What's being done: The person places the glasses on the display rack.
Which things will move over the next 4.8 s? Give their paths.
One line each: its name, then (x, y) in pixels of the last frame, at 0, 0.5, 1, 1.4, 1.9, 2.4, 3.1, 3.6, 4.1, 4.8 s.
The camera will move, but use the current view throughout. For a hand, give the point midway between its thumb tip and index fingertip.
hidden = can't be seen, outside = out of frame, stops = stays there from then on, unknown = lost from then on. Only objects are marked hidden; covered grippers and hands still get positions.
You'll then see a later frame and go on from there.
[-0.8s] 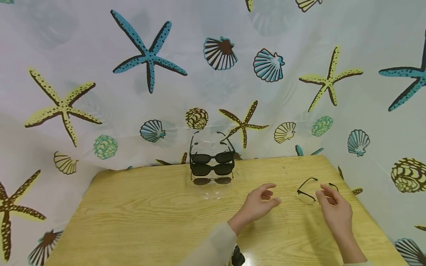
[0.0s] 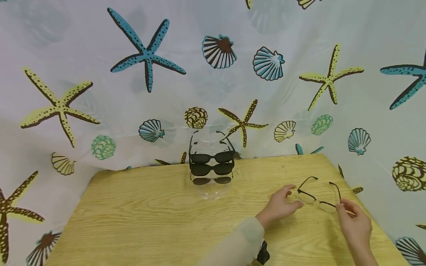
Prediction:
thin-framed clear-lens eyeglasses: (317, 202) (317, 201) (317, 207) (315, 210) (312, 210) (306, 206) (292, 196) (281, 185) (269, 174) (258, 159)
left hand: (279, 187) (284, 188) (283, 189) (278, 192) (274, 193) (269, 188) (257, 180) (246, 171) (235, 161) (223, 147)
right hand: (315, 193) (316, 197) (315, 199) (312, 199) (308, 200) (303, 194) (291, 185) (281, 173) (270, 163) (260, 150)

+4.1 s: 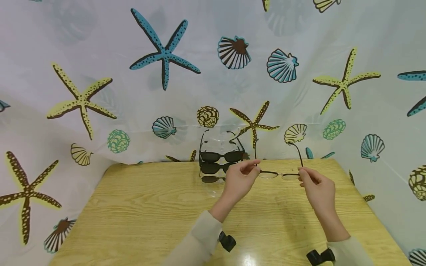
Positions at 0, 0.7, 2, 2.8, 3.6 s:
thin-framed clear-lens eyeglasses: (280, 174) (270, 158) (223, 140) (222, 141) (222, 144)
left hand: (245, 161) (234, 146) (192, 132) (191, 133) (192, 136)
right hand: (279, 165) (270, 151) (228, 135) (226, 136) (226, 138)

